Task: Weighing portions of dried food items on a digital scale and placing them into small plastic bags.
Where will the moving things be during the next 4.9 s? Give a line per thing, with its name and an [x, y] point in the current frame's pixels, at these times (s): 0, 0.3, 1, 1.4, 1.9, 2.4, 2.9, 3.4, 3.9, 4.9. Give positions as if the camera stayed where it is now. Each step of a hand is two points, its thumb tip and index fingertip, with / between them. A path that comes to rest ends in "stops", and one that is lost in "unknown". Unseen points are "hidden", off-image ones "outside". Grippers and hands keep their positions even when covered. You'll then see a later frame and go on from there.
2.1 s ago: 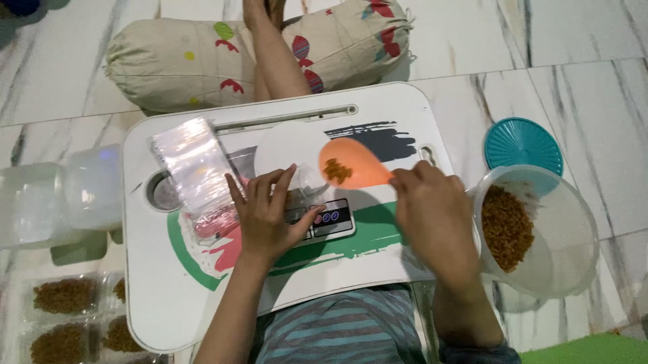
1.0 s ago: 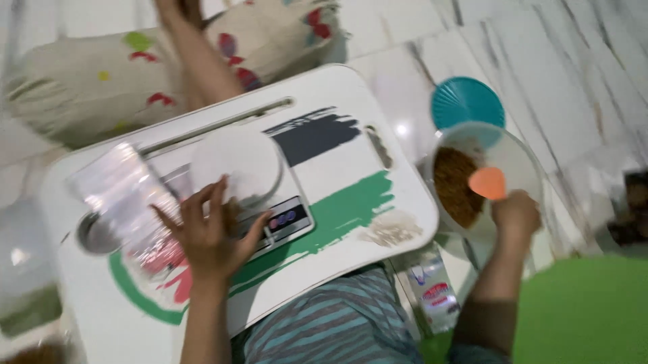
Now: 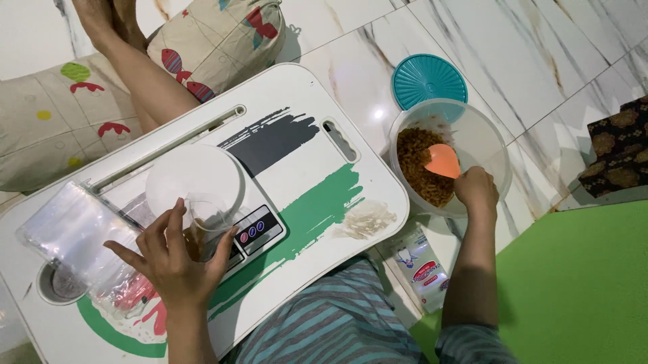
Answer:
orange plastic scoop: [442, 161] [443, 162] [425, 167] [421, 164] [428, 158] [360, 144] [223, 194] [326, 161] [350, 156] [402, 144]
small clear bag of macaroni: [204, 224] [204, 225] [202, 226] [203, 227] [202, 229] [210, 222] [212, 224] [193, 194] [197, 184] [197, 184]
left hand: [235, 226]/[180, 200] [237, 227]/[182, 200] [234, 229]/[180, 203] [236, 231]/[180, 202] [235, 231]/[180, 203] [241, 231]/[189, 204] [238, 233]/[181, 207] [230, 195]/[183, 149] [149, 207]/[111, 180] [121, 320]/[111, 283]
right hand: [466, 184]/[464, 190] [461, 183]/[465, 190] [448, 184]/[449, 187] [442, 182]/[444, 187] [452, 179]/[452, 184] [408, 168]/[402, 161] [278, 212]/[269, 190] [365, 188]/[366, 174] [390, 183]/[391, 171] [438, 172]/[441, 167]

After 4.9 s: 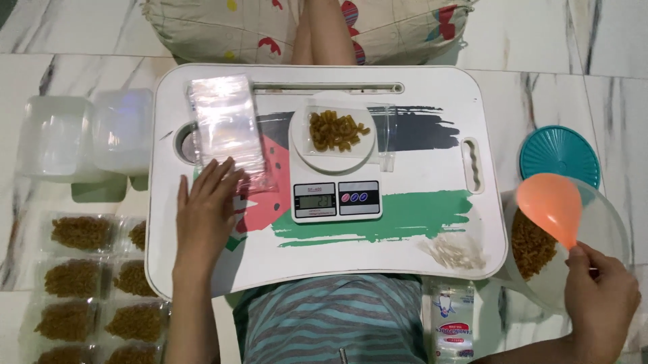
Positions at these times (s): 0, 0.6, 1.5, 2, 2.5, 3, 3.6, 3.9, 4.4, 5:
orange plastic scoop: [551, 206] [541, 231] [534, 226] [552, 229] [571, 228] [491, 133] [467, 139] [477, 163] [483, 176] [491, 181]
small clear bag of macaroni: [342, 131] [342, 131] [342, 131] [342, 131] [340, 134] [362, 135] [345, 138] [339, 132] stops
left hand: [231, 206]/[243, 173] [241, 197]/[239, 180] [238, 200]/[239, 180] [264, 179]/[251, 146] [373, 167]/[388, 91] [405, 164]/[398, 99] [390, 168]/[394, 104] [379, 171]/[387, 106] [250, 97]/[230, 78] [261, 105]/[228, 77]
right hand: [579, 255]/[581, 252] [552, 253]/[552, 260] [541, 256]/[534, 261] [564, 267]/[557, 262] [603, 276]/[589, 269] [528, 174]/[521, 162] [516, 178]/[507, 169] [525, 201]/[519, 193] [531, 219]/[528, 210] [538, 226]/[541, 219]

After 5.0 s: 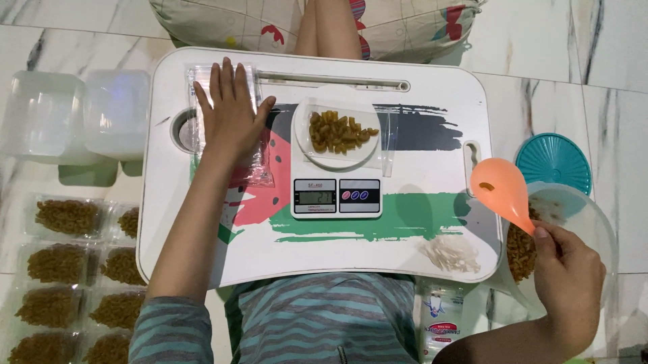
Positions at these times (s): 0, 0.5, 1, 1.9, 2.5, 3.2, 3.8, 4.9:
orange plastic scoop: [502, 191] [573, 229] [561, 240] [530, 267] stops
small clear bag of macaroni: [343, 132] [343, 132] [343, 132] [376, 170] [352, 133] [359, 129] [353, 130] [357, 134]
left hand: [270, 98]/[236, 67] [269, 99]/[236, 66] [274, 98]/[239, 65] [352, 207]/[359, 146] [355, 171]/[343, 155] [350, 162]/[345, 139] [345, 154]/[343, 151] [350, 164]/[344, 158]
right hand: [544, 238]/[547, 231] [583, 281]/[583, 271] [532, 200]/[528, 200] [402, 144]/[405, 136] [350, 171]/[354, 147] [352, 161]/[360, 146] [345, 154]/[349, 152] [359, 140]/[358, 147]

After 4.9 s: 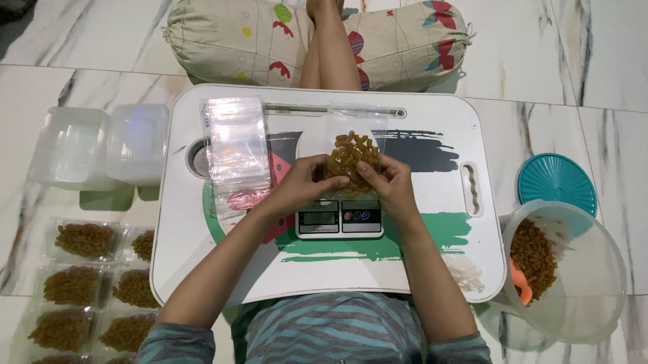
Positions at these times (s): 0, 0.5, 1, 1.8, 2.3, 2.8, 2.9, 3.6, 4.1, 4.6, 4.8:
small clear bag of macaroni: [354, 158] [355, 156] [356, 156] [351, 158] [356, 155] [353, 156] [353, 157] [349, 166] [352, 175] [352, 179] [351, 181]
left hand: [347, 185]/[342, 179] [347, 184]/[342, 174] [349, 186]/[347, 175] [349, 187]/[343, 178] [346, 178]/[339, 181] [346, 175]/[343, 176] [349, 178]/[345, 176] [347, 168]/[342, 164] [348, 176]/[345, 178] [346, 170]/[339, 182] [346, 165]/[342, 167]
right hand: [355, 162]/[354, 169] [350, 163]/[353, 164] [350, 162]/[363, 181] [351, 165]/[366, 184] [356, 163]/[359, 165] [348, 169]/[357, 175] [345, 169]/[355, 175] [347, 175]/[349, 168] [349, 170]/[353, 164] [348, 169]/[352, 170] [354, 171]/[357, 174]

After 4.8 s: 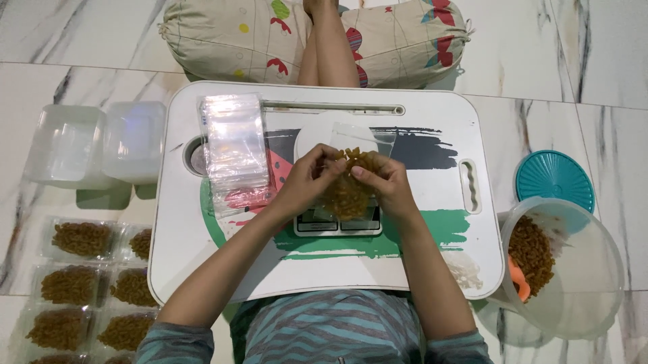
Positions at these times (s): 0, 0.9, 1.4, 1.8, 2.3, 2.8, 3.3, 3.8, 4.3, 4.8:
small clear bag of macaroni: [349, 179] [348, 179] [371, 173] [365, 179] [368, 180] [362, 178] [357, 166] [356, 160] [342, 145] [288, 153]
left hand: [345, 162]/[341, 165] [342, 162]/[344, 162] [352, 198]/[353, 183] [359, 204]/[355, 180] [364, 206]/[359, 180] [356, 196]/[354, 178] [357, 194]/[348, 167] [357, 192]/[345, 169] [348, 180]/[338, 161] [279, 165]/[275, 152]
right hand: [353, 168]/[356, 172] [359, 156]/[353, 167] [394, 141]/[380, 139] [379, 151]/[375, 142] [387, 150]/[383, 145] [366, 163]/[372, 137] [372, 165]/[374, 140] [362, 172]/[371, 139] [351, 182]/[367, 133] [377, 197]/[375, 141]

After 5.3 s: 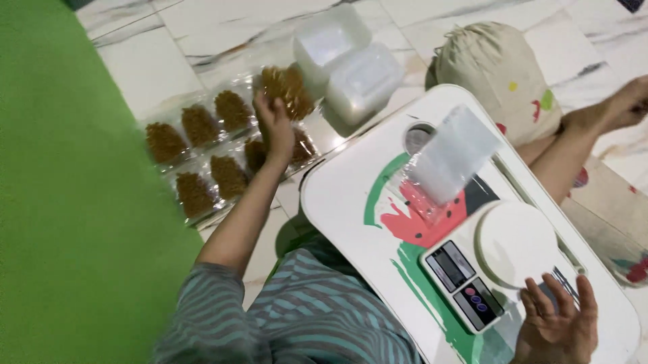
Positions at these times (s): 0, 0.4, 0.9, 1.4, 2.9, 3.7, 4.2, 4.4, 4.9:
small clear bag of macaroni: [287, 92] [260, 154] stops
empty clear plastic bag: hidden hidden hidden hidden [458, 167] [469, 181] [549, 258] [559, 256] [586, 256]
left hand: [277, 100]/[261, 86] [258, 162]/[244, 153] [270, 160]/[246, 145] [286, 167]/[259, 147] [407, 191]/[440, 161] [407, 204]/[437, 162] [445, 215]/[467, 173] [497, 261]/[515, 250] [524, 273]/[540, 260]
right hand: [592, 309]/[587, 280] [582, 301]/[585, 277] [585, 309]/[585, 279] [547, 290]/[555, 260] [430, 197]/[433, 191] [435, 213]/[431, 211] [571, 296]/[563, 287] [584, 289]/[581, 294] [529, 272]/[553, 269]

